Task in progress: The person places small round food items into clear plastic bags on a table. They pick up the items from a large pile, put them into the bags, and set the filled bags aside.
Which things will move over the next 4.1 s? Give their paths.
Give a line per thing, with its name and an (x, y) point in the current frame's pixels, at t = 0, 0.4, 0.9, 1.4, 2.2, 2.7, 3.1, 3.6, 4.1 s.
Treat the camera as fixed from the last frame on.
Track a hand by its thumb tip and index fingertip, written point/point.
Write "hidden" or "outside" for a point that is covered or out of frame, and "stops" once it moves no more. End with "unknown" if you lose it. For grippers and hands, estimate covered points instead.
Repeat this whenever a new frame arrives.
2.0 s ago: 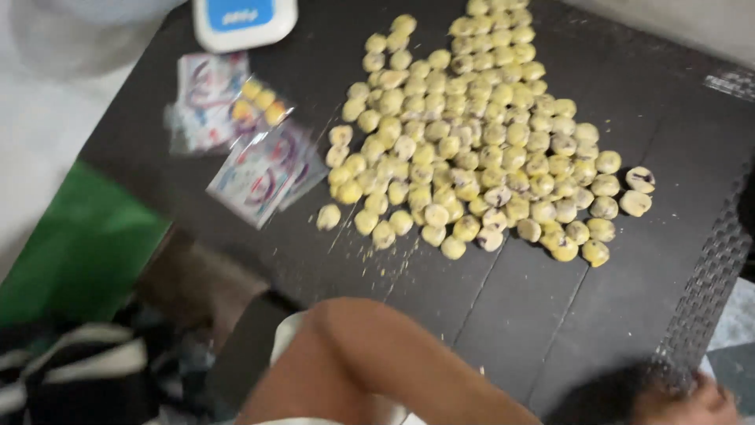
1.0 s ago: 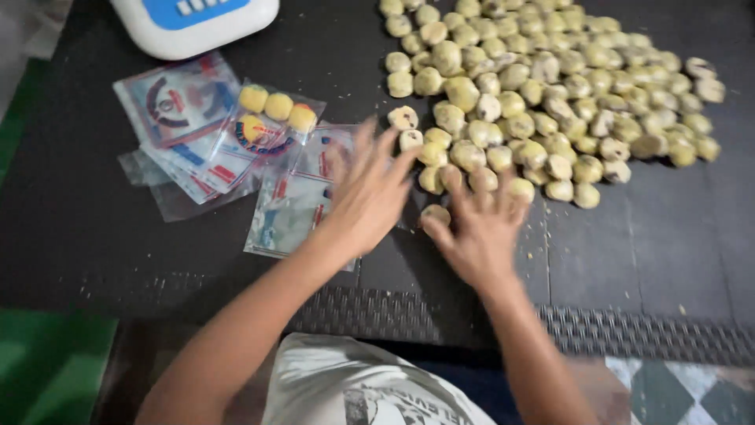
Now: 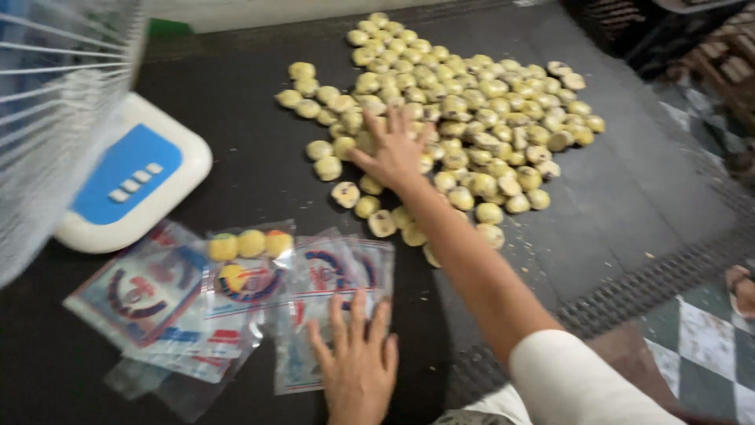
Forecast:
printed plastic bag with four yellow pastries: (248, 267) (248, 267) (248, 267) (248, 267) (248, 267) (248, 267) (248, 267) (255, 254) (248, 241)
stack of empty printed plastic bags: (330, 301) (336, 304) (363, 307) (340, 311) (335, 304) (322, 287) stops
pile of round yellow pastries: (448, 124) (447, 128) (451, 126) (462, 140) (459, 152) stops
left hand: (394, 338)/(385, 299) (397, 338)/(387, 302) (390, 330)/(380, 302) (356, 329)/(354, 330) (354, 331)/(337, 320) (382, 314)/(371, 306) (382, 316)/(382, 310) (317, 314)/(280, 273) (242, 255)/(237, 256)
right hand: (349, 153)/(364, 111) (446, 239)/(464, 192) (439, 212)/(451, 175) (435, 221)/(436, 200) (391, 274)/(395, 271) (380, 288)/(384, 289) (379, 294)/(380, 287) (396, 268)/(397, 264) (388, 264)/(396, 264)

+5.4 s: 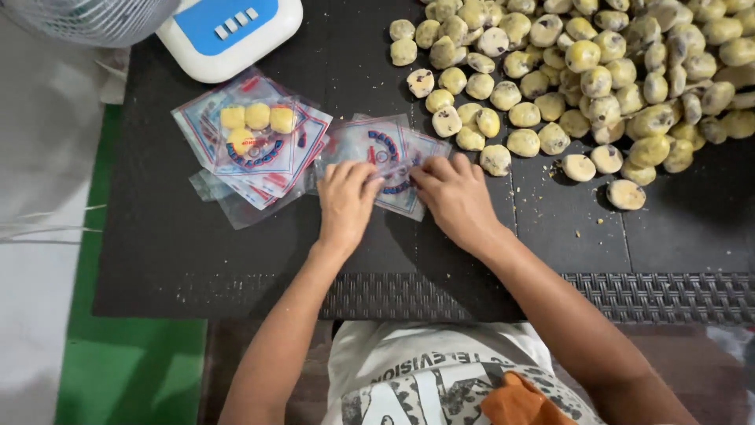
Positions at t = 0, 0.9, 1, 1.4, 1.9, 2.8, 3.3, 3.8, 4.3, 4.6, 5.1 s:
stack of empty printed plastic bags: (375, 159) (389, 148) (387, 145) (365, 120) (361, 128) (364, 121) stops
clear printed plastic bag: hidden hidden hidden hidden hidden (379, 154) (393, 164) (372, 162) (425, 181) (385, 187) (374, 182)
round yellow pastry: (495, 159) (495, 159) (495, 159) (495, 159) (495, 159) (495, 159) (495, 159) (495, 159) (498, 159) (500, 158) (446, 136)
left hand: (380, 182)/(376, 175) (389, 195)/(380, 181) (373, 190)/(369, 179) (359, 160)/(349, 161) (381, 143)/(371, 130) (395, 162)/(387, 158) (388, 177)/(391, 173) (355, 152)/(350, 148) (438, 209)/(443, 192) (410, 220)/(414, 190) (396, 211)/(398, 183)
right hand: (422, 194)/(414, 171) (445, 149)/(447, 149) (439, 154)/(440, 153) (412, 127)/(407, 139) (398, 125)/(399, 139) (388, 177)/(391, 165) (404, 153)/(407, 154) (418, 151)/(420, 158) (490, 161)/(494, 126) (511, 143)/(516, 108) (447, 142)/(444, 123)

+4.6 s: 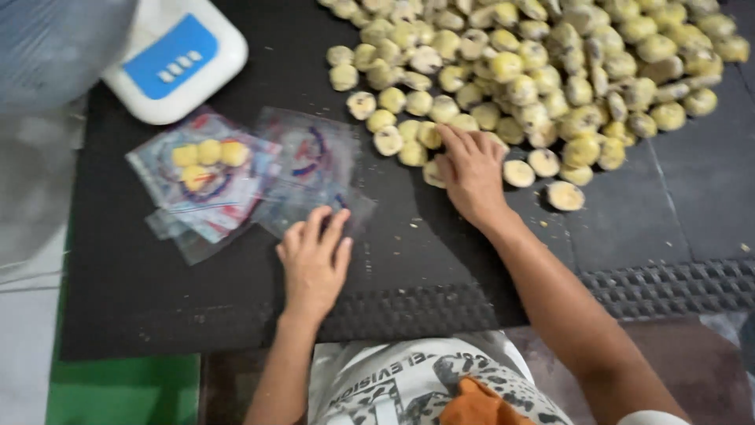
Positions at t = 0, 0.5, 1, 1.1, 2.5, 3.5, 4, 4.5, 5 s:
clear printed plastic bag: (319, 213) (307, 209) (314, 203) (319, 205) (328, 215) (330, 220) (327, 215) (341, 226) (344, 219)
round yellow pastry: (435, 172) (379, 156) (366, 205) hidden hidden hidden hidden hidden (328, 234)
round yellow pastry: hidden hidden (400, 159) (400, 159) hidden (369, 230) (364, 228) (359, 227) (354, 225)
round yellow pastry: hidden hidden (394, 137) (394, 137) (396, 147) (376, 242) (367, 231) (369, 236) (367, 218)
left hand: (347, 241)/(347, 212) (331, 235)/(329, 207) (353, 221)/(343, 194) (357, 222)/(347, 194) (354, 239)/(357, 213) (368, 238)/(359, 211) (370, 245)/(367, 217) (364, 256)/(359, 227) (344, 250)/(350, 241)
right hand: (439, 159)/(438, 126) (377, 163)/(371, 146) (367, 206)/(373, 201) (369, 219)/(364, 216) (408, 164)/(399, 124) (388, 252)/(389, 232) (378, 232)/(380, 214) (387, 240)/(396, 240) (391, 237)/(386, 229)

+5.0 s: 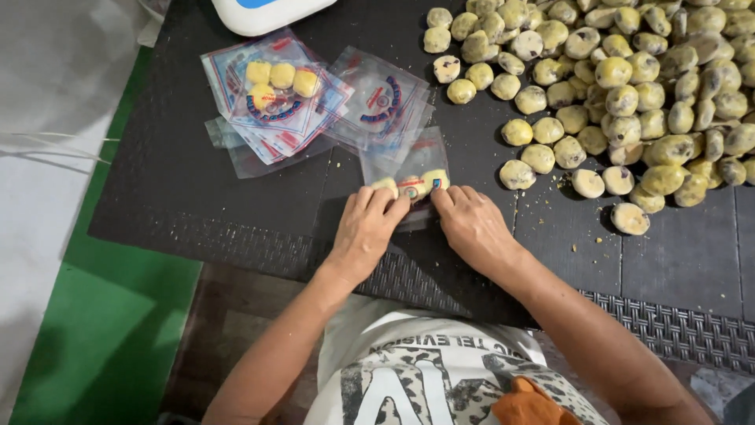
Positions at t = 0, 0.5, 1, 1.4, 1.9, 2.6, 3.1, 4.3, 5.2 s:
clear printed plastic bag: (405, 178) (401, 170) (427, 166) (422, 162) (420, 162) (414, 158) (411, 159) (400, 160) (419, 155)
round yellow pastry: (383, 189) (373, 154) (385, 159) (383, 159) (383, 158) (377, 158) (375, 158) (366, 145) (392, 133)
round yellow pastry: (410, 188) (400, 149) (409, 146) (406, 146) (405, 147) (400, 146) (399, 147) (390, 136) (417, 130)
round yellow pastry: (435, 181) (425, 140) (432, 132) (429, 131) (426, 133) (419, 130) (416, 131) (411, 125) (441, 125)
round yellow pastry: (517, 175) (517, 175) (512, 197) (449, 202) hidden hidden hidden hidden hidden
round yellow pastry: (517, 132) (517, 132) (517, 132) (517, 132) (499, 175) (439, 206) hidden (408, 172) (419, 161)
round yellow pastry: (531, 99) (531, 99) (531, 99) (531, 99) (531, 99) (502, 85) (489, 134) (432, 168) (444, 155)
left hand: (399, 207)/(407, 200) (382, 206)/(393, 171) (442, 196)/(446, 168) (436, 193)/(441, 166) (432, 193)/(437, 164) (449, 202)/(444, 169) (442, 198)/(441, 172) (410, 172)/(409, 165) (410, 174)/(419, 156)
right hand: (443, 210)/(440, 202) (441, 203)/(433, 156) (505, 205)/(524, 178) (444, 210)/(454, 186) (491, 184)/(504, 161) (494, 102)/(513, 81) (476, 148)/(496, 133) (440, 181)/(445, 182) (452, 201)/(450, 193)

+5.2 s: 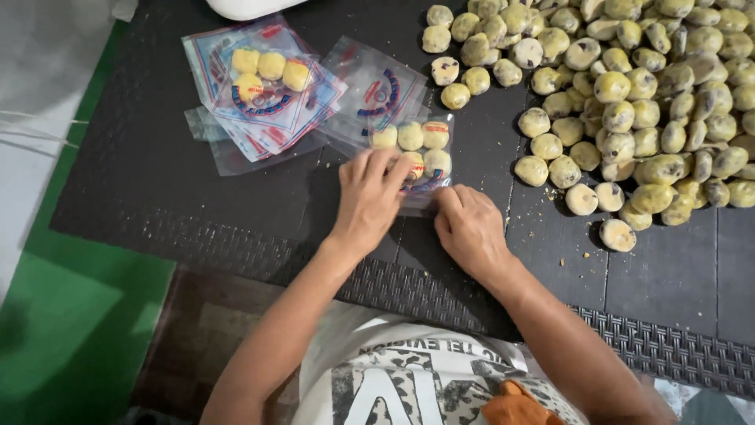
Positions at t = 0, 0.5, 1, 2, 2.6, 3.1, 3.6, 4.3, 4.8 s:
clear printed plastic bag: (410, 162) (416, 154) (605, 272) outside stops
clear printed plastic bag: hidden hidden (379, 124) (504, 258) (456, 229) (426, 184) (458, 219) (339, 127) (435, 172)
round yellow pastry: (531, 170) (531, 170) (531, 170) (531, 170) (531, 170) (531, 170) (520, 185) (513, 188) (463, 192)
left hand: (400, 181)/(411, 164) (398, 175)/(402, 179) (394, 137)/(388, 118) (488, 204)/(493, 207) (452, 197)/(438, 192) (415, 181)/(412, 187) (454, 237)/(465, 222) (338, 170)/(341, 141) (447, 203)/(454, 168)
right hand: (442, 210)/(440, 202) (406, 214)/(413, 183) (673, 271)/(630, 263) (512, 240)/(520, 201) (488, 200)/(492, 178) (445, 176)/(437, 180) (521, 201)/(527, 172) (515, 202)/(522, 187) (462, 208)/(474, 187)

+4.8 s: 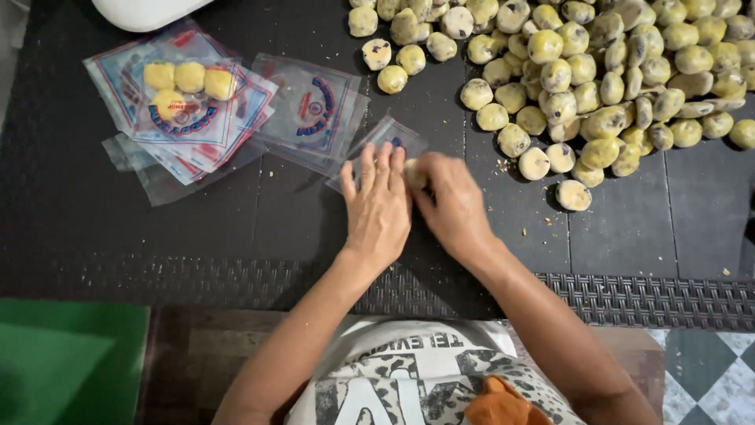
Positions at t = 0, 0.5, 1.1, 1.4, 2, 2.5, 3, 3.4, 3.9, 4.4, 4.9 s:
clear printed plastic bag: (380, 159) (352, 137) (348, 141) (355, 148) (354, 146) (355, 154) (349, 153) (348, 148) (362, 157) (362, 151) (356, 149)
round yellow pastry: (415, 174) (403, 168) hidden hidden hidden hidden hidden hidden (338, 174) stops
round yellow pastry: (392, 79) (392, 79) (385, 84) (429, 173) (394, 178) hidden hidden hidden (370, 176) (369, 167) (368, 168)
round yellow pastry: (410, 60) (410, 60) (410, 60) (410, 60) (410, 60) (401, 55) (422, 188) (396, 152) (397, 167) (397, 162) (394, 161)
left hand: (398, 189)/(398, 151) (384, 178)/(384, 145) (373, 177)/(377, 148) (382, 171)/(378, 144) (405, 182)/(394, 154) (383, 178)/(388, 162) (386, 183)/(387, 157) (388, 186)/(392, 160) (369, 192)/(372, 184) (356, 194)/(363, 179) (363, 199)/(373, 184)
right hand: (416, 191)/(422, 167) (417, 178)/(416, 158) (383, 96)/(393, 72) (421, 183)/(443, 163) (461, 110)/(477, 87) (391, 70)/(402, 38) (421, 205)/(429, 184) (401, 170)/(407, 157) (414, 191)/(408, 186) (415, 187)/(404, 175) (412, 182)/(403, 173)

